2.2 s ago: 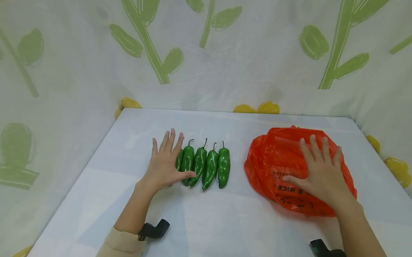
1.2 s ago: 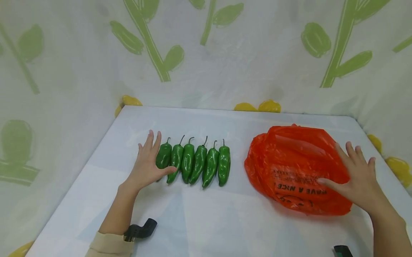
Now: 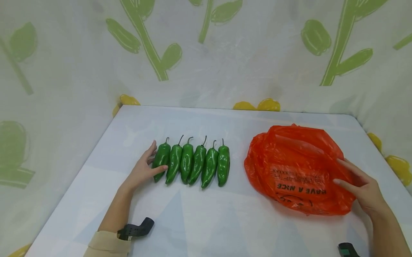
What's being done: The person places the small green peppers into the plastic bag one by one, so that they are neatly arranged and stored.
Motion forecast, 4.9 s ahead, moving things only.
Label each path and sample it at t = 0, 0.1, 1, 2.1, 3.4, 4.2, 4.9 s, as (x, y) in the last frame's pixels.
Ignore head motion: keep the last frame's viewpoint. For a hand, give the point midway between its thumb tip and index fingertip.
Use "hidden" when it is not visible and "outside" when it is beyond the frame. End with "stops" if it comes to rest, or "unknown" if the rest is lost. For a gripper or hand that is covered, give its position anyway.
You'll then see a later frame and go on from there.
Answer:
small green pepper: (161, 160) (161, 160) (157, 152) (177, 141) (236, 141) (271, 138) (294, 147)
left hand: (159, 154) (159, 155) (154, 153) (175, 141) (235, 141) (269, 138) (293, 146)

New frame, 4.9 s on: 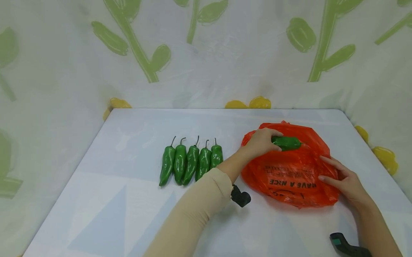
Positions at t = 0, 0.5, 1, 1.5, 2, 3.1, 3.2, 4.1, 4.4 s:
left hand: (284, 143) (283, 145) (279, 141) (279, 140) (278, 137) (260, 132) (258, 132) (237, 132) (232, 136)

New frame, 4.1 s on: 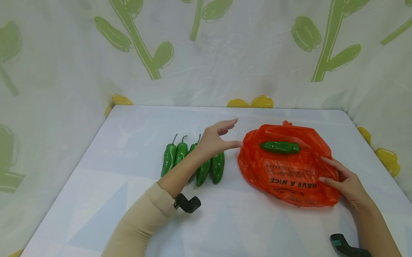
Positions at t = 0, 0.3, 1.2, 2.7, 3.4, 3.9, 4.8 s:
small green pepper: (169, 161) (169, 161) (169, 161) (169, 161) (167, 158) (166, 156) (161, 154)
left hand: (240, 132) (234, 136) (199, 152) (166, 155) (168, 157) (164, 157) (159, 155)

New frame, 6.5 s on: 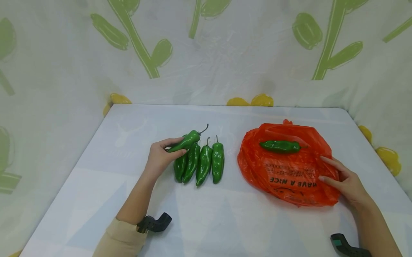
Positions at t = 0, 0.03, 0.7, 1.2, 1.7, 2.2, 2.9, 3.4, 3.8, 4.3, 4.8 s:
small green pepper: (185, 143) (186, 142) (204, 141) (220, 144) (239, 147) (262, 149) (283, 151) stops
left hand: (183, 145) (184, 145) (203, 144) (220, 146) (239, 149) (260, 152) (282, 154) (286, 157) (282, 153) (277, 149) (278, 148)

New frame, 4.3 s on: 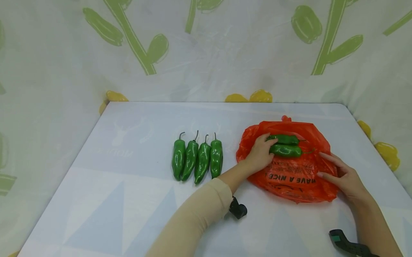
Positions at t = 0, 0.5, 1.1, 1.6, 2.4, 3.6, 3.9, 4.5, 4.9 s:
left hand: (276, 146) (277, 145) (273, 142) (264, 141) (246, 139) (195, 129) (182, 133) (177, 140) (180, 145)

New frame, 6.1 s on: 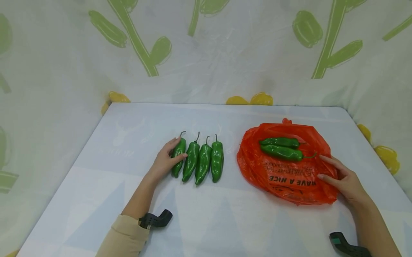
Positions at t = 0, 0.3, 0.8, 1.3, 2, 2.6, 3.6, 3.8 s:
small green pepper: (178, 156) (177, 155) (175, 154) (174, 150) (184, 147) (201, 142) (246, 142) (258, 142)
left hand: (182, 146) (180, 145) (178, 146) (177, 144) (188, 141) (206, 139) (252, 141) (264, 142)

